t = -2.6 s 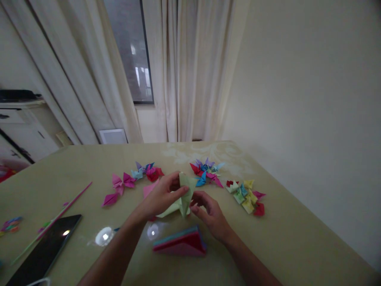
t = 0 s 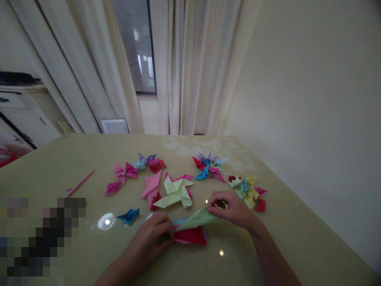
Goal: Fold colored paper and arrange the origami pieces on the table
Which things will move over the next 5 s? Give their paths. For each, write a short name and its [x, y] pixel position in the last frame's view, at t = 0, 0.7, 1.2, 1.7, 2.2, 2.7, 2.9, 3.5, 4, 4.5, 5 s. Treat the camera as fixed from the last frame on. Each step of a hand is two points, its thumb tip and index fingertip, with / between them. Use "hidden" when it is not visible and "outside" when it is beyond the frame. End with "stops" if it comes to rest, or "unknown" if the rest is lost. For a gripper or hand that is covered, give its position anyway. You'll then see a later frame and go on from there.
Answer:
light green paper airplane: [195, 220] [181, 229] [181, 227] [179, 229] [175, 234] stops
pink paper airplane: [151, 187] [151, 187] [151, 187] [151, 187] [151, 187] [149, 192] [149, 193] [179, 213] [181, 217] [179, 221] [177, 219]
stack of folded paper airplanes: [189, 235] [181, 225] [182, 232] [181, 227] [178, 230] [180, 236] stops
left hand: [168, 236]/[170, 241] [170, 235]/[171, 231] [173, 238]/[173, 231] [175, 230]/[171, 231] [145, 200]/[148, 200] [145, 197]/[147, 194] [142, 198]/[146, 197] [167, 224]/[176, 218] [174, 227]/[181, 219] [173, 225]/[179, 219] [170, 223]/[176, 218]
right hand: [206, 209]/[207, 210] [190, 238]/[189, 239] [184, 245]/[179, 220] [186, 228]/[187, 228] [185, 225]/[184, 221] [188, 215]/[186, 214] [187, 214]/[186, 214] [188, 214]/[185, 211] [186, 219]/[189, 211] [184, 222]/[184, 209] [186, 219]/[189, 212]

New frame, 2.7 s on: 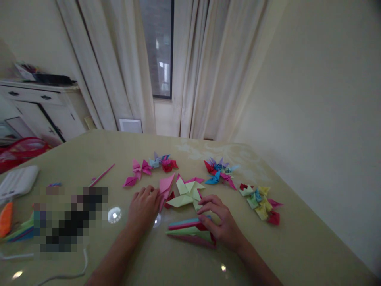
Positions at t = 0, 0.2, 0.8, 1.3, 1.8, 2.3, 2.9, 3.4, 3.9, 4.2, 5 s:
pink paper airplane: [165, 189] [165, 190] [197, 211] [198, 216] [197, 220] [195, 218] [195, 217] [195, 225] [197, 221] [196, 209] [189, 232]
left hand: [158, 194]/[160, 191] [155, 194]/[158, 194] [180, 222]/[189, 217] [186, 226]/[194, 218] [186, 224]/[192, 218] [183, 221]/[189, 218] [185, 231]/[189, 215] [178, 218]/[181, 215] [180, 217]/[187, 211] [181, 216]/[185, 207] [181, 237]/[190, 216]
right hand: [200, 216]/[198, 215] [199, 215]/[198, 215] [202, 214]/[198, 211] [199, 219]/[202, 212] [197, 221]/[198, 209] [199, 219]/[202, 213] [202, 214]/[195, 212] [202, 215]/[197, 211] [202, 215]/[198, 208] [204, 214]/[199, 211] [194, 235]/[196, 241]

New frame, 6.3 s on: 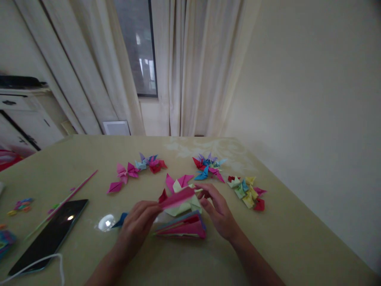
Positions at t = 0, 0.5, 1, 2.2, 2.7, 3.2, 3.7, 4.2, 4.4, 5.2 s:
pink paper airplane: [177, 199] [181, 227] [181, 226] hidden hidden hidden hidden hidden hidden hidden
blue origami boat: [121, 220] [121, 220] [121, 220] hidden [236, 176] [241, 179] stops
red origami boat: [163, 196] [163, 196] [163, 196] [163, 196] [163, 196] [170, 186] [213, 187] [245, 190] [245, 191] [246, 194]
red origami boat: [155, 168] [155, 168] [155, 168] [155, 168] [155, 168] [155, 168] [155, 168] [156, 170] [181, 177] [247, 177]
left hand: [157, 211]/[161, 209] [175, 240]/[174, 223] [174, 237]/[173, 234] [200, 192]/[200, 192] [165, 192]/[163, 189] [167, 187]/[169, 187] [183, 179]/[186, 176] [158, 172]/[160, 174] [182, 176]/[184, 177] [161, 173]/[166, 166]
right hand: [198, 201]/[193, 189] [192, 225]/[191, 223] [187, 227]/[188, 227] [195, 203]/[195, 186] [237, 177]/[233, 172] [244, 176]/[247, 172] [211, 186]/[209, 179] [248, 173]/[252, 171] [226, 179]/[223, 175] [252, 173]/[252, 177]

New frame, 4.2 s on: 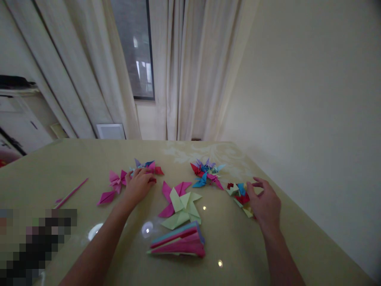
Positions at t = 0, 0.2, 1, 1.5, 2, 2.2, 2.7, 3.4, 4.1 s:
red origami boat: [151, 178] [178, 186] [247, 186] [248, 197] hidden hidden hidden hidden hidden
red origami boat: [159, 171] [159, 171] [157, 173] [197, 195] [241, 187] [250, 187] hidden hidden hidden
light green paper pinwheel: [183, 208] [183, 208] [183, 208] [183, 208] [186, 210] [187, 207] [181, 198] [164, 190] [164, 190]
magenta paper pinwheel: [171, 198] [171, 198] [171, 198] [171, 198] [177, 190] [180, 193] [182, 203] [168, 200] [168, 200]
light blue origami crane: [136, 172] [136, 172] [136, 172] [136, 172] [136, 172] [136, 172] [136, 172] [163, 181] [201, 192]
pile of colorful origami boats: [243, 199] [243, 199] [243, 199] [243, 199] [243, 199] [243, 199] [241, 196] [247, 207] [250, 208]
left hand: [153, 180]/[156, 182] [179, 184]/[181, 186] [157, 181]/[163, 173] [200, 199]/[204, 194] [185, 208]/[186, 197] [184, 199]/[183, 194] [185, 209]/[189, 189] [141, 177]/[145, 171] [195, 196]/[200, 194]
right hand: [247, 181]/[251, 178] [225, 188]/[222, 182] [251, 181]/[251, 185] [206, 199]/[203, 189] [236, 181]/[235, 184] [247, 180]/[245, 185] [234, 184]/[240, 177] [231, 191]/[233, 185] [202, 199]/[202, 194]

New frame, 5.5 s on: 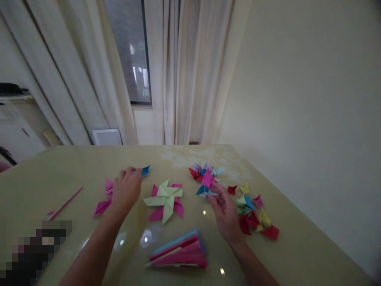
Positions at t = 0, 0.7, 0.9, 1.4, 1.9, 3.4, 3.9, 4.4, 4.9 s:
magenta origami crane: hidden [190, 209] [197, 197] [192, 190] stops
light pink origami crane: [110, 188] [110, 188] [110, 188] [148, 196] [192, 205] [199, 180] stops
lavender origami crane: [136, 172] [136, 172] [136, 172] [136, 172] [136, 172] [197, 201] [202, 206] [204, 190] [204, 189]
small blue origami boat: [145, 171] [145, 171] [145, 171] [145, 171] [145, 171] [145, 171] [145, 171] [147, 169] [197, 220]
left hand: [141, 180]/[144, 175] [190, 199]/[194, 201] [172, 186]/[176, 180] [125, 186]/[128, 183] [193, 200]/[195, 192] [197, 207]/[196, 201] [195, 204]/[197, 198] [149, 174]/[151, 171] [188, 222]/[195, 198]
right hand: [210, 196]/[210, 186] [194, 212]/[191, 211] [203, 201]/[199, 201] [206, 200]/[205, 190] [197, 211]/[196, 201] [200, 207]/[198, 200] [201, 205]/[205, 209] [208, 195]/[208, 191] [191, 219]/[191, 208]

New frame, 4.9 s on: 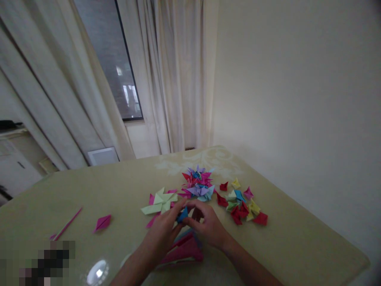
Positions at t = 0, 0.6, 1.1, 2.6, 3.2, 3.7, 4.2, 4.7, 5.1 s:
stack of folded paper airplanes: [182, 251] [182, 251] [182, 251] [183, 249] [172, 243] [176, 248] [167, 258] [171, 247] [173, 242]
small blue origami boat: [183, 214] [227, 185] [238, 212] stops
magenta origami boat: [103, 222] [107, 226] [161, 232] [233, 200] stops
pile of colorful origami boats: [240, 205] [240, 205] [240, 205] [245, 213] stops
left hand: [183, 222]/[186, 199] [111, 221]/[112, 217] [157, 236]/[160, 225] [175, 258]/[178, 241] [159, 256]/[169, 227] [156, 264]/[168, 252] [166, 262]/[166, 262] [164, 248]/[166, 250] [155, 242]/[163, 234]
right hand: [183, 217]/[183, 208] [233, 177]/[232, 179] [178, 234]/[176, 223] [227, 185]/[230, 182] [177, 238]/[162, 212] [174, 281]/[167, 219] [162, 260]/[165, 256] [174, 244]/[171, 246] [175, 243]/[170, 238]

